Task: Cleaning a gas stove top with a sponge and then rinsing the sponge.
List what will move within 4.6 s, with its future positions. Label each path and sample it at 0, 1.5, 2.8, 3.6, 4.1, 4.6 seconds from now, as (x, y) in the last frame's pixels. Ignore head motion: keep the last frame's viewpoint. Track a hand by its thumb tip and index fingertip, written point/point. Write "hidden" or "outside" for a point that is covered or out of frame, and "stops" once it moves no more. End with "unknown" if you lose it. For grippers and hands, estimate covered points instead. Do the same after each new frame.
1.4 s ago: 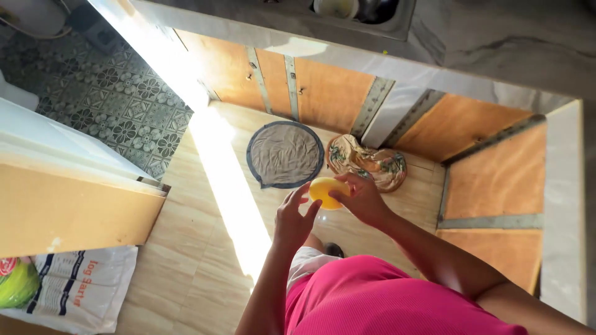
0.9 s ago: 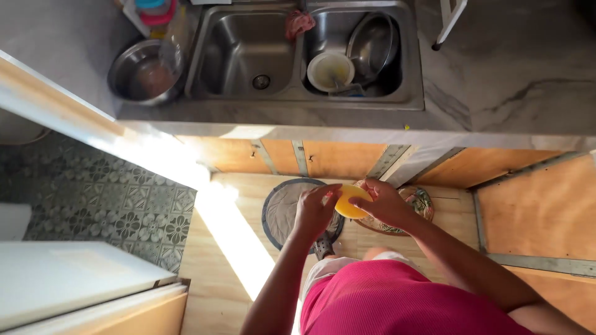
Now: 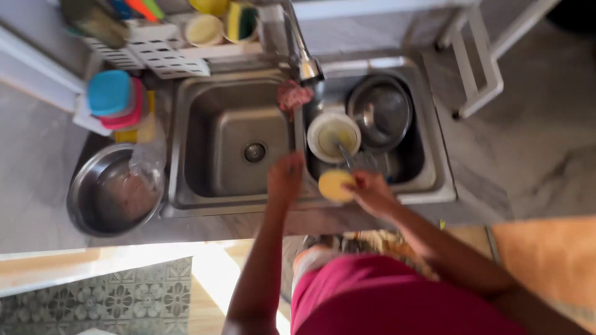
round yellow sponge: (336, 185) (333, 43) (329, 56) (343, 59) (353, 61) hidden
left hand: (301, 162)/(301, 156) (297, 28)/(310, 32) (332, 44)/(336, 40) (349, 42)/(348, 40) (361, 43)/(357, 59) (360, 39)/(350, 52)
right hand: (343, 185)/(346, 186) (340, 44)/(350, 59) (349, 33)/(349, 17) (364, 96)/(359, 94) (366, 112)/(363, 111) (364, 112)/(360, 112)

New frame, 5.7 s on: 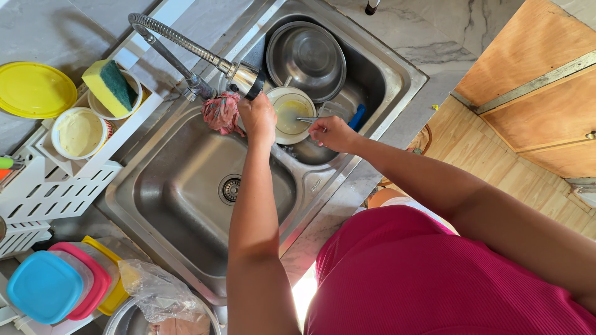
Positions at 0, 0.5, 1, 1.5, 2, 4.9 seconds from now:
round yellow sponge: hidden (249, 108) (248, 99) (247, 89) hidden hidden
left hand: (257, 86)/(262, 106) (225, 98)/(240, 90) (187, 115)/(201, 108) (173, 105)/(180, 102) (121, 82)/(133, 88) unknown
right hand: (312, 134)/(310, 135) (241, 113)/(242, 105) (210, 103)/(216, 111) (208, 99)/(212, 97) (174, 110)/(170, 95) (495, 131)/(499, 127)

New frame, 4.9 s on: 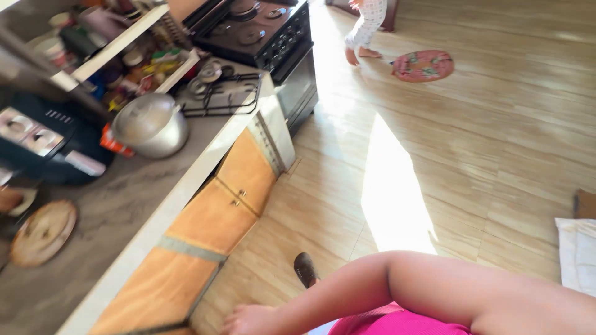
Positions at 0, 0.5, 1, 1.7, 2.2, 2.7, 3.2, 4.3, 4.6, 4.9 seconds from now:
round yellow sponge: hidden hidden (299, 108) (313, 48) (327, 12) (304, 30) (317, 5) (266, 15) (281, 20) (294, 28)
right hand: outside (310, 193)/(305, 190) unknown

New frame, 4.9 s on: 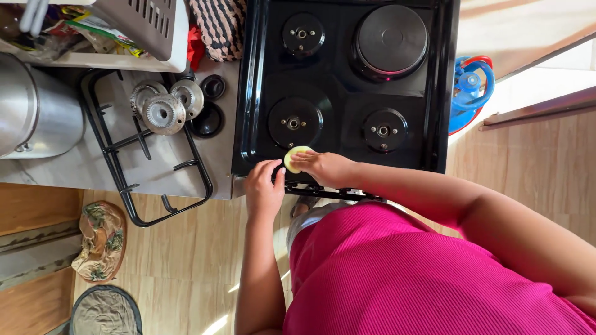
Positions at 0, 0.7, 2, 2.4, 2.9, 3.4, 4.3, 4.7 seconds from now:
round yellow sponge: (298, 159) (323, 95) (248, 165) (330, 44) (341, 3) (311, 28) outside (325, 5)
left hand: (282, 168)/(278, 161) (279, 186)/(259, 164) (259, 186)/(219, 153) (291, 192)/(248, 141) (310, 177)/(268, 128) (314, 175)/(271, 127) (315, 172)/(272, 124) (317, 172)/(274, 122)
right hand: (316, 173)/(295, 160) (336, 107)/(325, 92) (258, 183)/(245, 168) (340, 47)/(336, 44) (339, 15)/(341, 1) (320, 50)/(307, 33) (335, 12)/outside (336, 13)/(329, 5)

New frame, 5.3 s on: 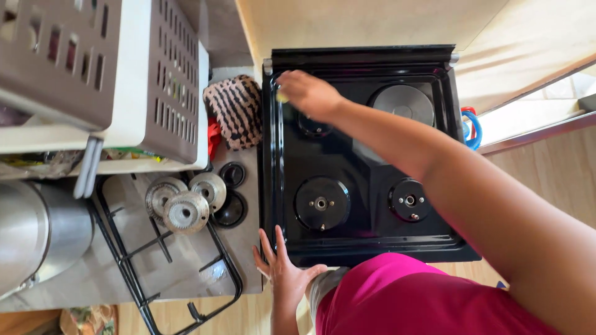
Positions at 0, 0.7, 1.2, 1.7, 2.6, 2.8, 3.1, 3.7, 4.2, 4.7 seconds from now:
round yellow sponge: (282, 95) (344, 71) (422, 72) (408, 84) (426, 177) (428, 133) (412, 99) (420, 234) (389, 278) (399, 184)
left hand: (327, 267)/(276, 224) (325, 269)/(276, 227) (321, 264)/(273, 227) (323, 267)/(277, 228) (315, 259)/(273, 225) (301, 247)/(267, 226) (314, 255)/(288, 232) (312, 259)/(298, 236) (314, 266)/(304, 242) (308, 269)/(298, 247)
right hand: (293, 97)/(284, 88) (349, 81)/(339, 70) (424, 87)/(421, 85) (417, 90)/(405, 85) (434, 182)/(427, 178) (437, 142)/(429, 133) (410, 119)/(399, 107) (423, 258)/(410, 238) (389, 296)/(381, 281) (408, 182)/(413, 170)

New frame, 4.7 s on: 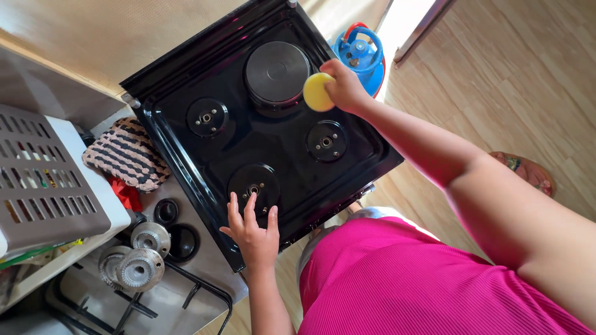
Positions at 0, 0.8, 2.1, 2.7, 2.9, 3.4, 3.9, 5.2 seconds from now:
round yellow sponge: (319, 92) (317, 43) (294, 33) (276, 55) (270, 62) (304, 91) (313, 95) (344, 147)
left hand: (275, 209)/(255, 195) (284, 200)/(267, 189) (288, 197)/(273, 189) (284, 199)/(269, 192) (285, 198)/(270, 191) (288, 194)/(273, 185) (300, 189)/(286, 179) (294, 195)/(281, 187)
right hand: (326, 86)/(323, 71) (326, 59)/(317, 52) (300, 36)/(301, 31) (272, 74)/(271, 72) (268, 88)/(268, 87) (316, 109)/(312, 106) (324, 111)/(318, 109) (356, 156)/(347, 154)

